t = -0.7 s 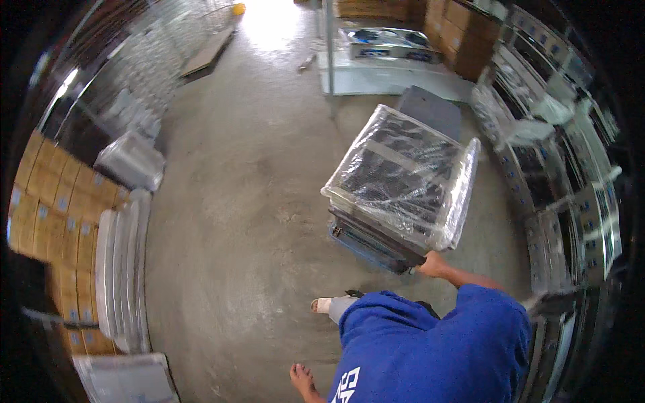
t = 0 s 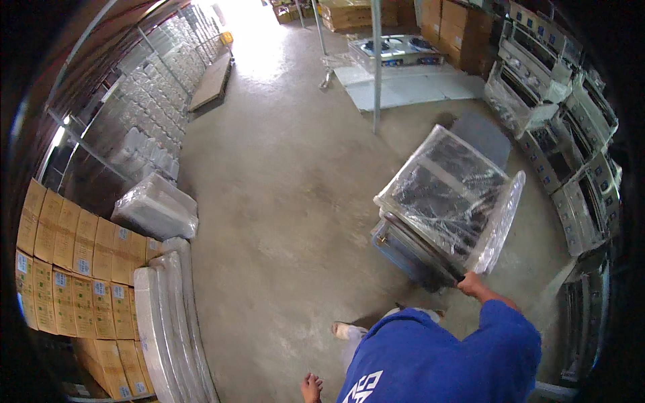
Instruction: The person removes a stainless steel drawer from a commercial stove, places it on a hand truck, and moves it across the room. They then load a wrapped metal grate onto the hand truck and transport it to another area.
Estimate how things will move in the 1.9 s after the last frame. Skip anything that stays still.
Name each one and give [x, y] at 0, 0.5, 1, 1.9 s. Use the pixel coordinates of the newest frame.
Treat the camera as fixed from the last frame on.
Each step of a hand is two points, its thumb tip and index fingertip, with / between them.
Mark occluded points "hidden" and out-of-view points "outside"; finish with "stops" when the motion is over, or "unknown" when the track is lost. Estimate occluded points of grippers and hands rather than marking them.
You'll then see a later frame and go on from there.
blue-gray platform hand truck: [443, 207] [437, 170] [440, 138] [413, 86]
plastic-wrapped square metal drawer: [442, 192] [437, 155] [440, 122] [421, 80]
narrow plastic-wrapped metal panel: [501, 223] [492, 201] [489, 174] [454, 101]
left hand: [308, 376]/[307, 374] [251, 319]/[252, 318] [229, 281]/[232, 286] [237, 139]/[238, 148]
right hand: [456, 286]/[461, 287] [412, 250]/[423, 259] [376, 183]/[388, 199] [346, 119]/[347, 125]

